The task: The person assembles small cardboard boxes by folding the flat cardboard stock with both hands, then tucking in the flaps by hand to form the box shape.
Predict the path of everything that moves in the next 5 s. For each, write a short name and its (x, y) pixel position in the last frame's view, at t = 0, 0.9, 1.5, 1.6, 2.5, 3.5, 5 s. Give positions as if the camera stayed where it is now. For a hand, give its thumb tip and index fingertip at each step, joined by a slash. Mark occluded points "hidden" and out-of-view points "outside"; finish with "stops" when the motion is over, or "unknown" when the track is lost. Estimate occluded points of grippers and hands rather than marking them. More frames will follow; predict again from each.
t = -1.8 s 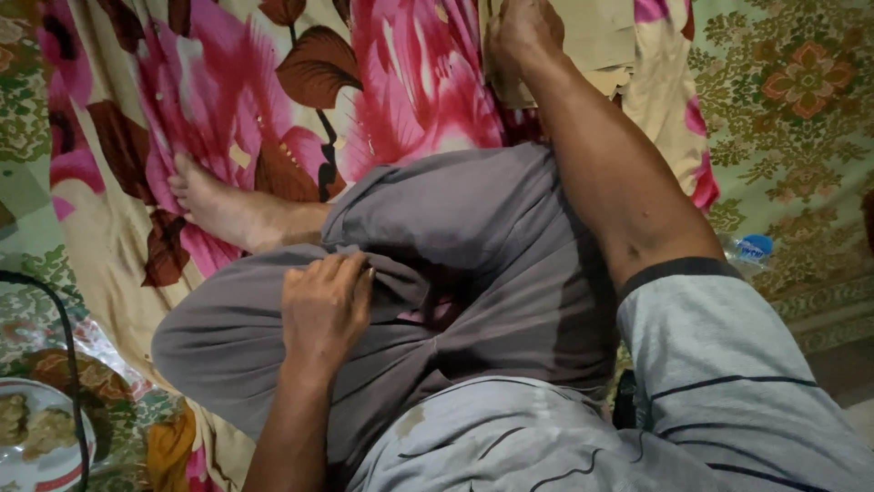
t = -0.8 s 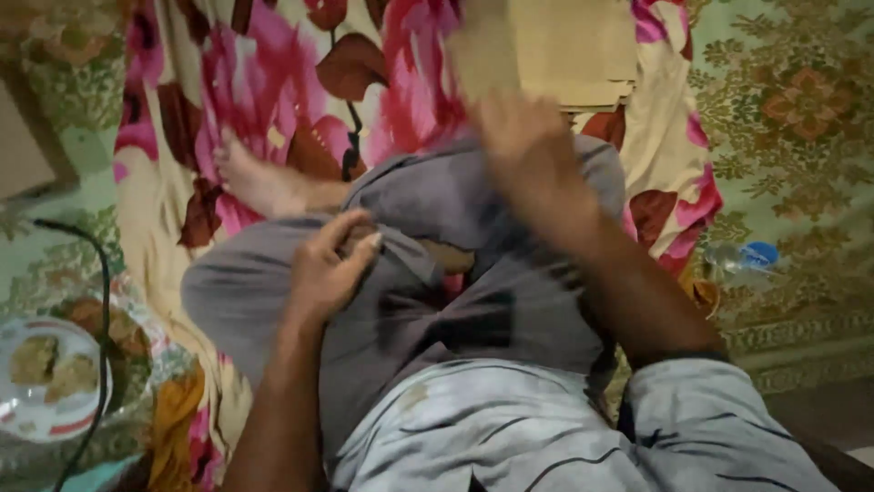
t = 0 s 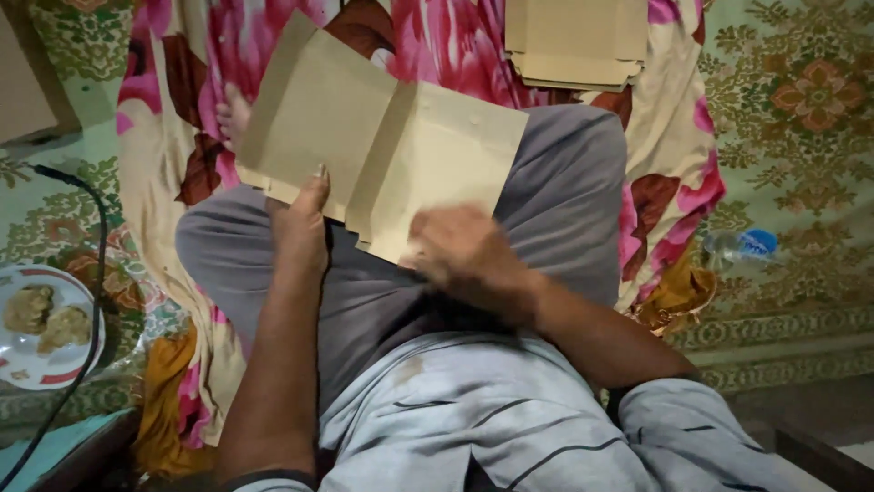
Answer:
brown cardboard box blank: (382, 148) (358, 152) (355, 152) (366, 162) (374, 143) (380, 158) (393, 159)
left hand: (325, 171)/(290, 172) (275, 162)/(289, 149) (307, 183)/(225, 175) (339, 190)/(271, 181) (423, 156)/(423, 182) (423, 159)/(425, 189) (444, 183)/(444, 204)
right hand: (403, 260)/(413, 238) (462, 156)/(455, 147) (455, 155)/(450, 149) (455, 159)/(448, 151) (460, 203)/(470, 172) (444, 227)/(449, 224) (463, 190)/(463, 195)

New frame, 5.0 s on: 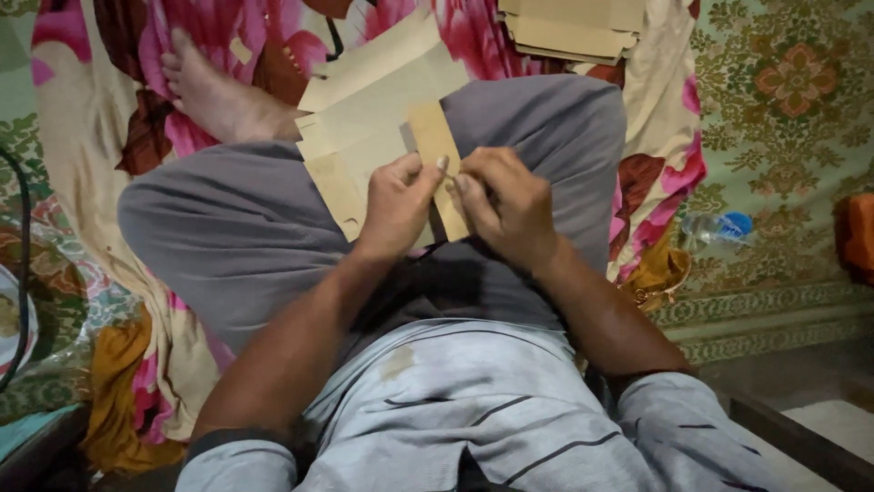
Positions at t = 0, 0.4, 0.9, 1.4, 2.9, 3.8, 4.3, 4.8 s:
brown cardboard box blank: (385, 134) (407, 136) (418, 146) (413, 143) (414, 128) stops
left hand: (439, 163)/(438, 185) (458, 199)/(454, 214) (506, 266)/(478, 211) (493, 220)/(483, 216) (469, 186)/(468, 196) (467, 185)/(466, 201) (468, 179)/(468, 196) (473, 190)/(472, 194)
right hand: (462, 173)/(461, 178) (442, 167)/(473, 174) (498, 141)/(505, 147) (500, 135)/(510, 143) (505, 179)/(500, 177) (500, 179)/(490, 182) (498, 183)/(490, 184) (491, 185)/(489, 185)

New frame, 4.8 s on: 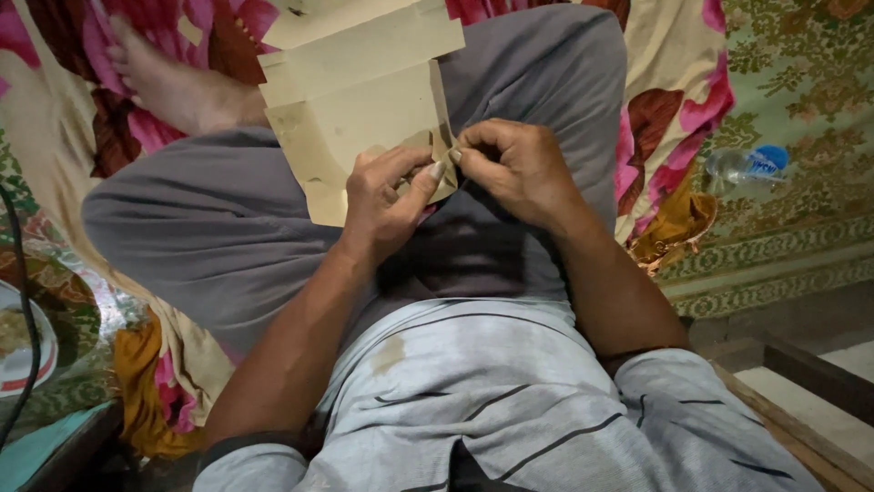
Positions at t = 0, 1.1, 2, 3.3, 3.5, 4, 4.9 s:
brown cardboard box blank: (361, 98) (363, 100) (360, 92) (325, 73) (329, 45) (334, 52) (331, 44)
left hand: (439, 164)/(440, 168) (424, 150)/(431, 178) (429, 176)/(432, 172) (383, 90)/(398, 102) (402, 108)/(395, 99) (400, 111)/(401, 125) (387, 104)/(394, 115)
right hand: (461, 155)/(460, 155) (459, 159)/(465, 163) (457, 152)/(459, 160) (424, 90)/(422, 101) (426, 79)/(426, 87) (421, 93)/(420, 96) (419, 99)/(424, 105)

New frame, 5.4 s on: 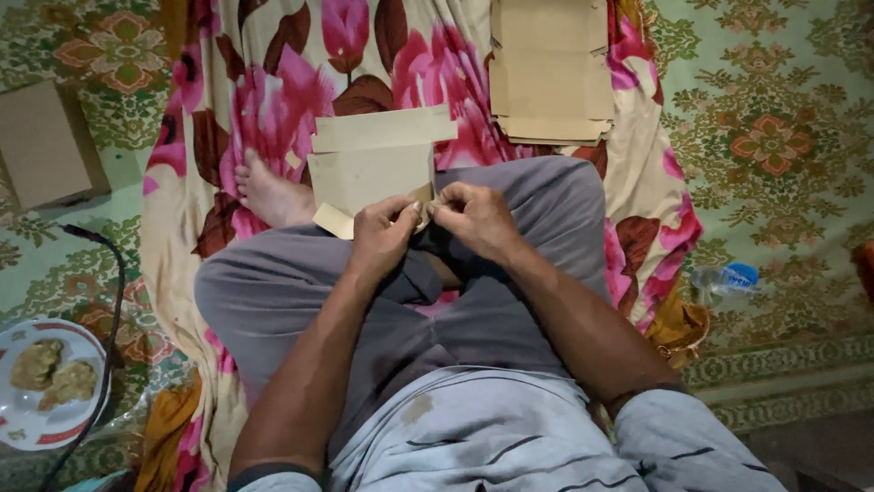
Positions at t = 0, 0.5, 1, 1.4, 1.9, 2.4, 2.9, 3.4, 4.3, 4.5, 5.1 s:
left hand: (412, 209)/(421, 210) (415, 209)/(419, 211) (416, 210)/(418, 216) (414, 209)/(420, 215) (417, 214)/(420, 209) (426, 221)/(425, 203) (421, 220)/(426, 204) (415, 213)/(425, 205) (424, 215)/(429, 205) (421, 215)/(429, 204) (404, 197)/(400, 182)

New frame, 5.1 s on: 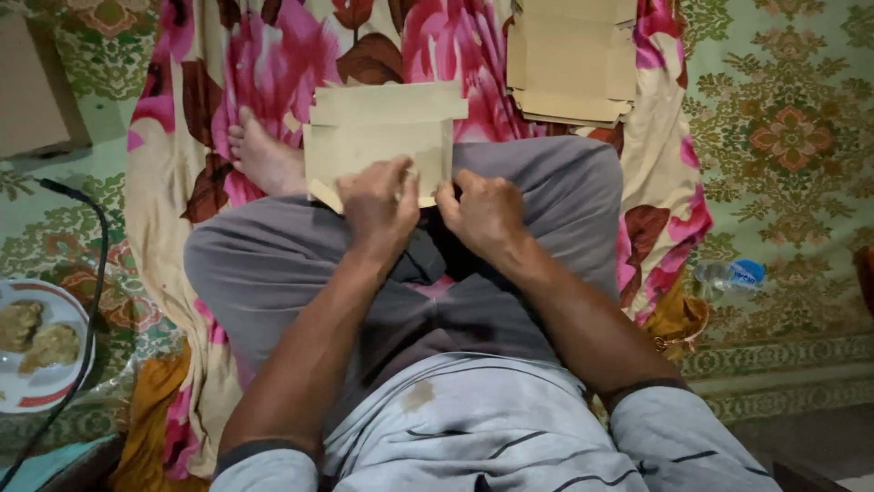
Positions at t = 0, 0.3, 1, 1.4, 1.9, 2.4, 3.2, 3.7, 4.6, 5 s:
brown cardboard box blank: (384, 138) (394, 146) (401, 164) (402, 157) (396, 146) (387, 144) (398, 147) (384, 143) (399, 133) (403, 142)
left hand: (412, 174)/(409, 159) (313, 146)/(267, 128) (346, 154)/(323, 138) (362, 165)/(351, 150) (371, 174)/(371, 183) (357, 163)/(362, 185) (328, 179)/(321, 131) (401, 216)/(410, 182) (423, 170)/(426, 153) (417, 166)/(429, 161)
right hand: (450, 188)/(461, 197) (470, 183)/(476, 188) (482, 179)/(486, 178) (488, 177)/(492, 175) (483, 160)/(493, 149) (422, 216)/(425, 188) (444, 187)/(437, 177) (423, 192)/(410, 186) (436, 186)/(439, 175) (434, 187)/(446, 180)

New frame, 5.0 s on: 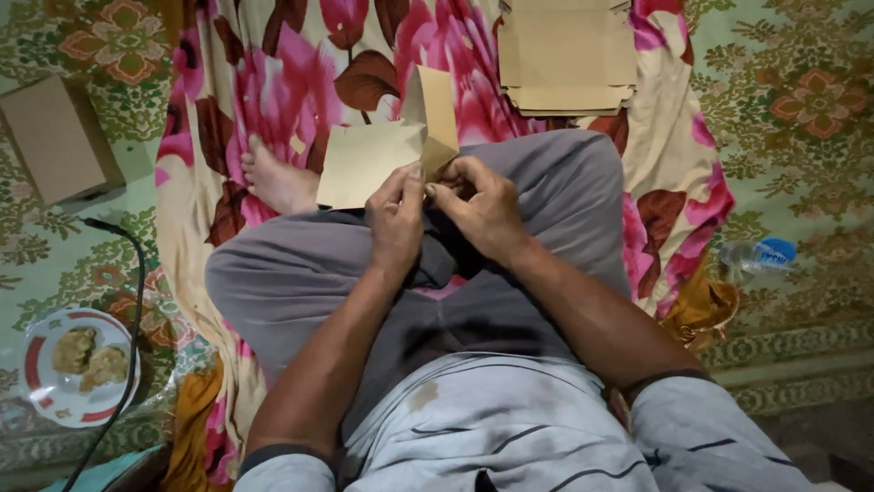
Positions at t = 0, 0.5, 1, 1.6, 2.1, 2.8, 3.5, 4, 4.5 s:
brown cardboard box blank: (399, 148) (393, 146) (391, 145) (389, 149) (390, 147) (387, 143) (386, 141) (385, 143) (378, 136)
left hand: (414, 170)/(426, 163) (411, 172)/(425, 170) (417, 170)/(420, 172) (405, 156)/(405, 150) (414, 171)/(418, 166) (426, 179)/(433, 175) (426, 181)/(431, 180) (393, 175)/(406, 154) (392, 161)/(392, 151)
right hand: (433, 188)/(445, 180) (440, 182)/(450, 167) (455, 175)/(446, 170) (447, 180)/(440, 181) (450, 179)/(446, 183) (456, 181)/(452, 187) (453, 185)/(451, 187) (431, 197)/(435, 199) (422, 187)/(432, 184)

